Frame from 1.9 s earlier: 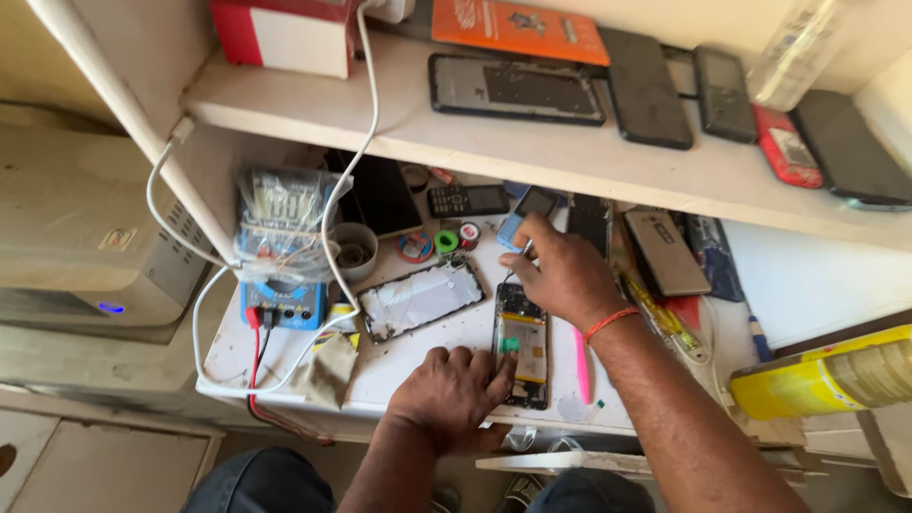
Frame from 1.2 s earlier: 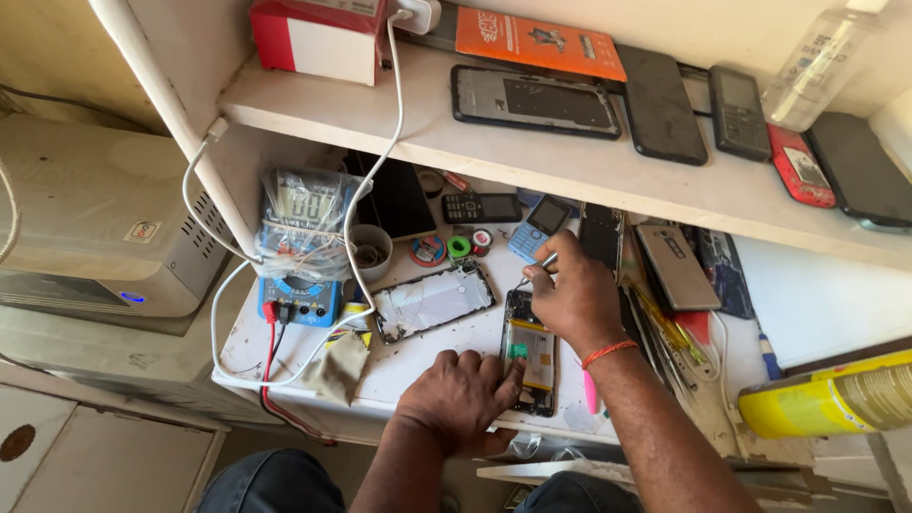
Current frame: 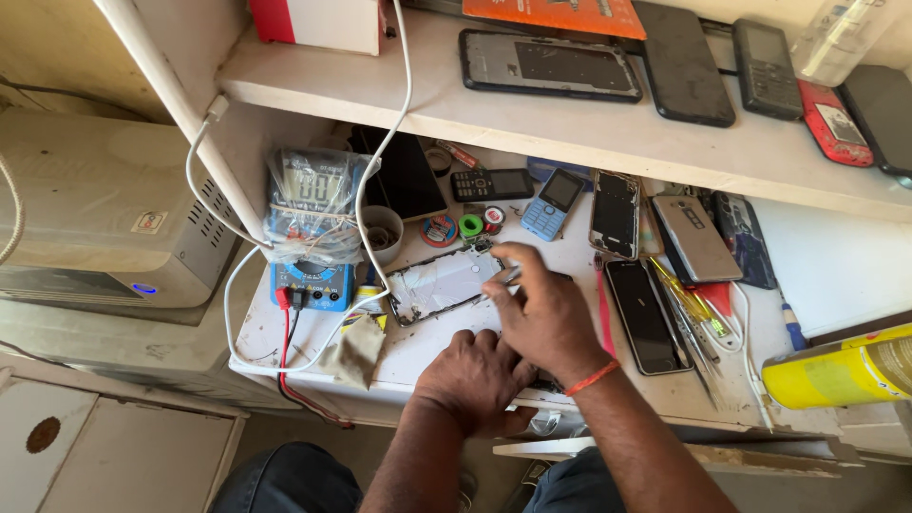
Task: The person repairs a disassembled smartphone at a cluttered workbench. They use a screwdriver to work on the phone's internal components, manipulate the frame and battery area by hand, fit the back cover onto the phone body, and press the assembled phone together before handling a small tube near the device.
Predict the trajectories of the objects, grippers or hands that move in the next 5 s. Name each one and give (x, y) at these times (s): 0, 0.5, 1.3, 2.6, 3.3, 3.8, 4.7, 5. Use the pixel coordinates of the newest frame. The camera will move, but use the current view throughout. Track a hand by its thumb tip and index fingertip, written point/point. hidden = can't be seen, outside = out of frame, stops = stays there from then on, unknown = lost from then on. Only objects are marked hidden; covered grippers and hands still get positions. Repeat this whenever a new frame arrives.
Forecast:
silver precision screwdriver: (500, 279) (593, 261) (625, 268) (621, 275) (625, 275) (622, 274) (628, 274) (618, 270)
left hand: (526, 419)/(516, 369) (527, 420)/(533, 342) stops
right hand: (485, 286)/(497, 251) (582, 253)/(609, 232) (614, 260)/(643, 246) (615, 263)/(639, 254) (618, 259)/(643, 253) (615, 259)/(641, 252) (619, 258)/(649, 247) (606, 261)/(637, 236)

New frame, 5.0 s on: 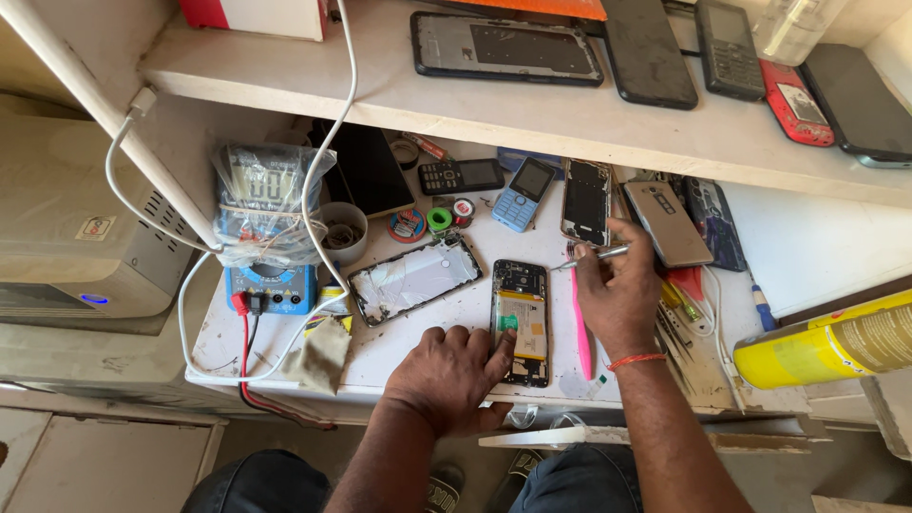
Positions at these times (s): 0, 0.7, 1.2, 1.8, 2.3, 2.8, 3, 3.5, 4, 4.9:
silver precision screwdriver: (593, 258) (600, 259) (608, 259) (601, 262) (600, 263) (600, 263) (599, 263) (581, 256) (573, 254) (578, 247)
right hand: (581, 249)/(611, 223) (593, 251)/(622, 225) (600, 248)/(631, 224) (594, 251)/(624, 233) (592, 252)/(622, 234) (592, 254)/(622, 233) (590, 254)/(619, 229) (568, 249)/(591, 222) (559, 256)/(574, 225) (575, 229)/(582, 220)

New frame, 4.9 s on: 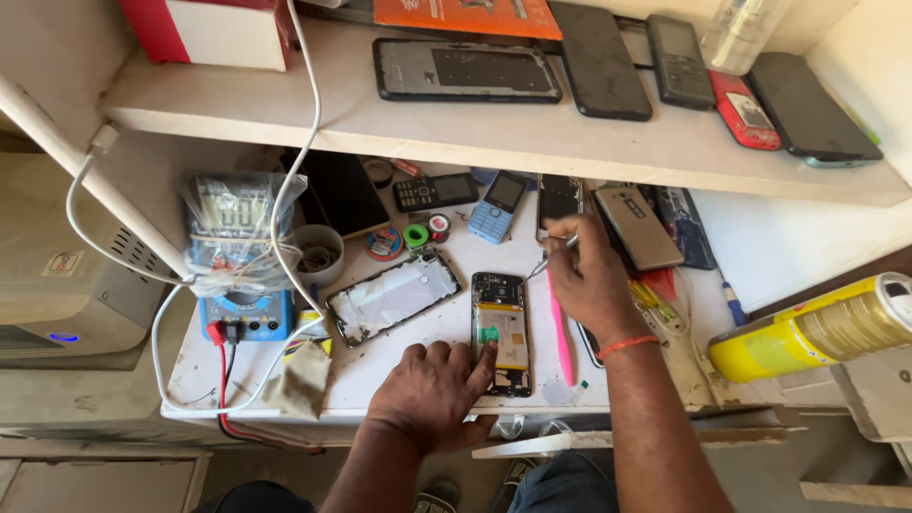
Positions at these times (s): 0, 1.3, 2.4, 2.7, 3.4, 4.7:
silver precision screwdriver: (554, 255) (552, 261) (527, 255) (552, 262) (458, 306) (527, 272)
left hand: (485, 428)/(484, 343) (486, 429)/(487, 346) (489, 430)/(491, 352) (493, 426)/(492, 349) (495, 426)/(484, 380) (495, 424)/(494, 350)
right hand: (550, 238)/(556, 228) (538, 258)/(561, 244) (522, 262)/(521, 235) (533, 265)/(552, 235) (445, 312)/(460, 300) (519, 272)/(532, 261)

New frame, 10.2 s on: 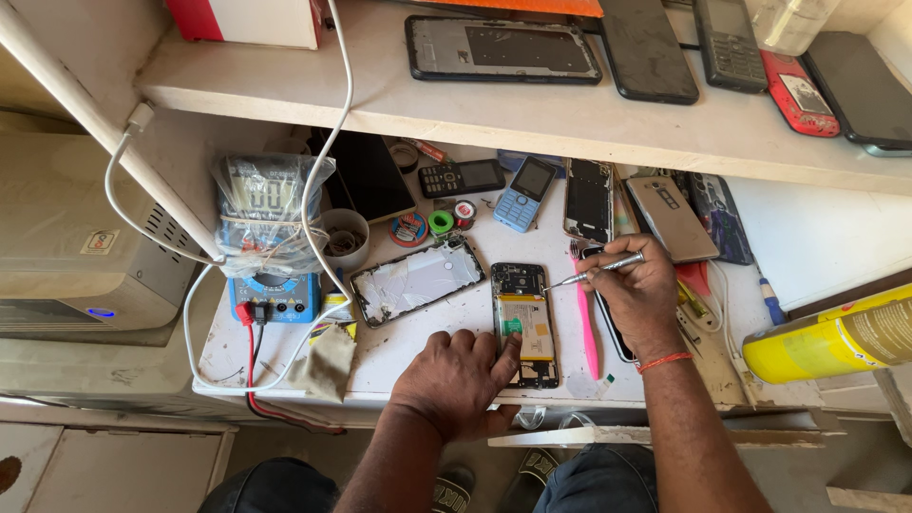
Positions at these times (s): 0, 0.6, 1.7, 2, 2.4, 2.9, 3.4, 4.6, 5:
silver precision screwdriver: (598, 271) (598, 271) (596, 273) (596, 272) (596, 270) (591, 268) (583, 268) (573, 262) (574, 266)
right hand: (596, 269)/(607, 248) (595, 271)/(607, 249) (595, 272)/(607, 249) (594, 271)/(607, 250) (590, 268)/(603, 247) (583, 269)/(595, 245) (567, 272)/(578, 243) (551, 264)/(563, 232) (558, 265)/(566, 234)

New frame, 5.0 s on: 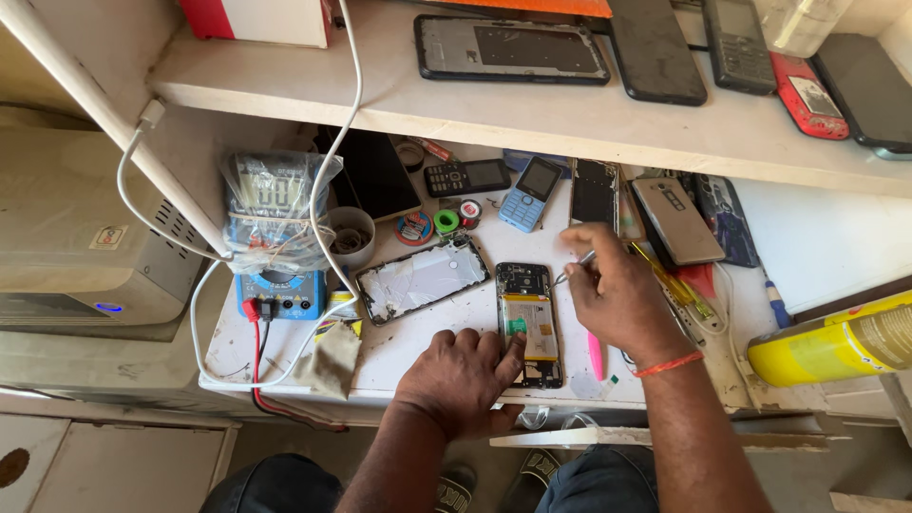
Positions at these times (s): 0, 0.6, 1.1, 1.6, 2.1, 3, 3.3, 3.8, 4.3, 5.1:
silver precision screwdriver: (579, 266) (579, 266) (583, 268) (584, 267) (577, 267) (520, 282) (512, 288) (574, 272) (601, 272) (599, 274)
right hand: (563, 265)/(571, 235) (565, 265)/(573, 238) (567, 266)/(574, 237) (555, 267)/(574, 233) (561, 269)/(577, 246) (505, 282)/(527, 275) (494, 288)/(518, 282) (563, 271)/(579, 259) (591, 267)/(608, 258) (590, 268)/(605, 261)

